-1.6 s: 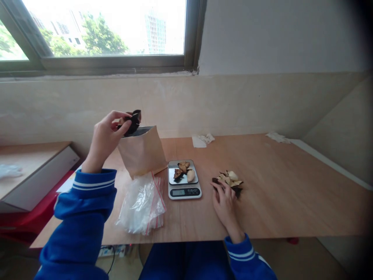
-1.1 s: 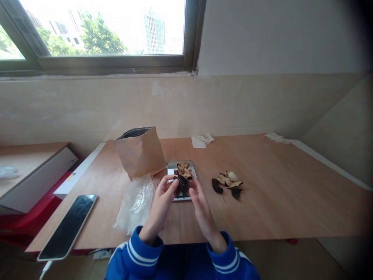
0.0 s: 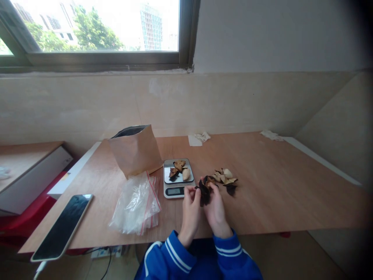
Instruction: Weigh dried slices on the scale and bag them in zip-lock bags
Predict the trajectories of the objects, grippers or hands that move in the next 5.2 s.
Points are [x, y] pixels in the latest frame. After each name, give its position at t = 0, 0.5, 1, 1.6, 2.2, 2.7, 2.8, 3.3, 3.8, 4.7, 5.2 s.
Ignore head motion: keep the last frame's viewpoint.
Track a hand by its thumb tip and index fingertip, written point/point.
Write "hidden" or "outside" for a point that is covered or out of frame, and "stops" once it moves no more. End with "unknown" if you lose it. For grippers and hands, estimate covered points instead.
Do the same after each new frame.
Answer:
dark curled dried slice: [203, 193] [203, 190] [177, 204] [158, 200] [157, 194] [171, 177] [171, 176] [167, 184] [169, 177] stops
brown cupped dried slice: hidden hidden hidden hidden hidden hidden hidden hidden [186, 189] [207, 190] [206, 201]
brown and black dried slice: [174, 173] [174, 173] [174, 173] [171, 175] [170, 177] [210, 177] [210, 176] [203, 176] stops
left hand: [199, 188]/[197, 190] [197, 186]/[195, 188] [172, 198]/[173, 198] [156, 192]/[161, 194] [153, 189]/[154, 191] [169, 172]/[168, 175] [169, 171]/[168, 174] [162, 180]/[162, 181] [167, 174]/[166, 177] [167, 167]/[163, 171] [176, 185]/[176, 190]
right hand: [209, 184]/[203, 180] [218, 179]/[218, 177] [188, 173]/[184, 178] [167, 181]/[168, 177] [172, 177]/[171, 177] [210, 175]/[208, 175] [211, 178]/[209, 174] [188, 175]/[183, 175] [186, 183]/[184, 183] [206, 184]/[203, 184] [204, 193]/[200, 193]

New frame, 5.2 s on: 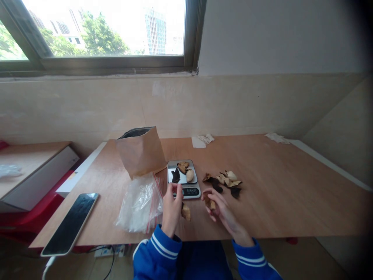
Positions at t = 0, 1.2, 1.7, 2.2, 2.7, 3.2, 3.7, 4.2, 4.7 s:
dark curled dried slice: [175, 176] [175, 175] [173, 174] [154, 177] [190, 189] [225, 189] hidden hidden hidden
brown cupped dried slice: [210, 202] hidden [210, 193] stops
left hand: [180, 185]/[181, 191] [178, 178]/[172, 173] [173, 176]/[171, 172] [154, 181]/[151, 179] [192, 199]/[189, 194] [202, 217]/[207, 220] stops
right hand: [208, 194]/[204, 194] [218, 186]/[221, 175] [222, 176]/[221, 170] [169, 178]/[170, 176] [194, 190]/[191, 185] [222, 189]/[220, 184] [223, 192]/[220, 187] [215, 187]/[211, 180] [219, 174]/[215, 172]

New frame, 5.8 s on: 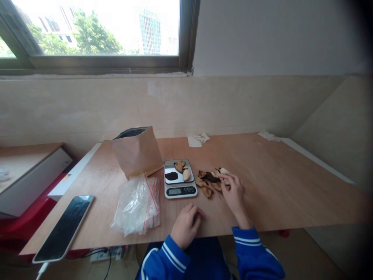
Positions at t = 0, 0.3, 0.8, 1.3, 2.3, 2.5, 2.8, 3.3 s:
clear zip-lock bag with red seal: hidden hidden hidden hidden [140, 202] [138, 201] [138, 202] [160, 205]
small black dried slice: [237, 191] [239, 192] [205, 186] [173, 181] [175, 179] [175, 179] [175, 179] hidden
left hand: [199, 216]/[204, 219] [199, 216]/[204, 219] [200, 218]/[206, 215] [199, 218]/[204, 209] [150, 203]/[147, 189] [150, 202]/[149, 193] [146, 200]/[145, 194] [162, 205]/[163, 193]
right hand: [224, 181]/[220, 177] [232, 188]/[235, 184] [185, 185]/[182, 184] [174, 180]/[171, 180] [221, 182]/[218, 173] [214, 184]/[211, 174] [207, 187]/[203, 178] [175, 193]/[175, 190]

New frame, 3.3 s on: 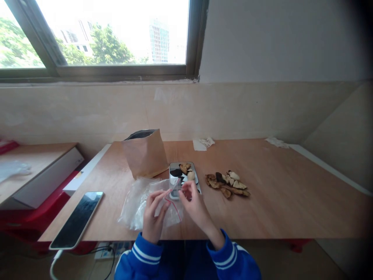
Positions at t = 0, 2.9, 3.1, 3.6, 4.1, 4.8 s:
clear zip-lock bag with red seal: [166, 202] [162, 192] [161, 193] [160, 191] stops
flat black dried slice: [176, 173] [176, 173] [176, 173] [177, 175] [164, 179] [156, 180]
left hand: [167, 203]/[169, 191] [155, 196]/[152, 188] [154, 196]/[151, 188] [150, 191]/[149, 185] [151, 189]/[150, 184] [147, 187]/[148, 182]
right hand: [179, 192]/[180, 189] [181, 165]/[176, 164] [176, 178]/[175, 168] [176, 176]/[174, 173] [163, 180]/[165, 186] [165, 168]/[161, 166]

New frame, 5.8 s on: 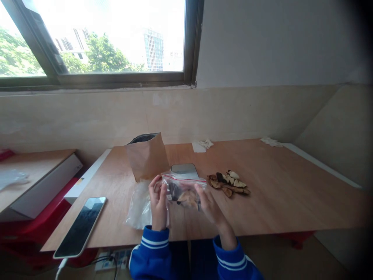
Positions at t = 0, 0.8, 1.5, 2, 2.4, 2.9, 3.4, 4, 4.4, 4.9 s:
clear zip-lock bag with red seal: [184, 192] [190, 198] [197, 204] [197, 205] [194, 200] [194, 202] [192, 199] [194, 204] stops
flat black dried slice: [174, 191] [185, 200] [194, 207] [193, 207] [190, 201] [189, 204] [188, 203] [188, 206] [188, 204] [186, 207]
pale oval dried slice: [189, 198] [197, 200] [204, 207] [203, 207] [201, 202] [199, 204] [198, 202] [198, 207] stops
left hand: [162, 185]/[158, 177] [171, 190]/[174, 188] [178, 195]/[178, 195] [178, 194]/[176, 194] [179, 193]/[177, 191] [179, 194]/[179, 194] [178, 193]/[176, 194] [182, 194]/[181, 192] [181, 195]/[181, 194] [178, 196]/[178, 197]
right hand: [196, 184]/[180, 185] [207, 186]/[204, 187] [220, 194]/[216, 192] [220, 195]/[215, 193] [214, 192]/[211, 190] [210, 191]/[206, 190] [209, 189]/[208, 190] [205, 192]/[201, 191] stops

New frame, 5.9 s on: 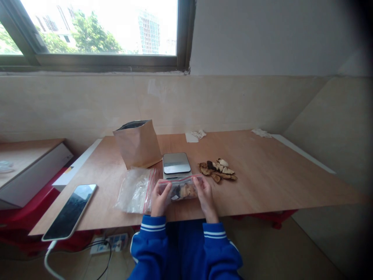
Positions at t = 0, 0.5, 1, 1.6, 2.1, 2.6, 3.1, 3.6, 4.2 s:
left hand: [171, 184]/[170, 184] [174, 185]/[173, 182] [172, 185]/[172, 183] [174, 186]/[173, 185] [174, 186]/[174, 183] [173, 186]/[174, 185] [176, 188]/[176, 189] [175, 186]/[173, 187] [172, 186]/[172, 188]
right hand: [195, 178]/[192, 178] [189, 181]/[187, 180] [190, 181]/[188, 182] [186, 184]/[186, 185] [184, 183]/[182, 181] [182, 184]/[182, 184] [180, 187]/[179, 188] [178, 184]/[179, 187] [175, 185]/[175, 185]

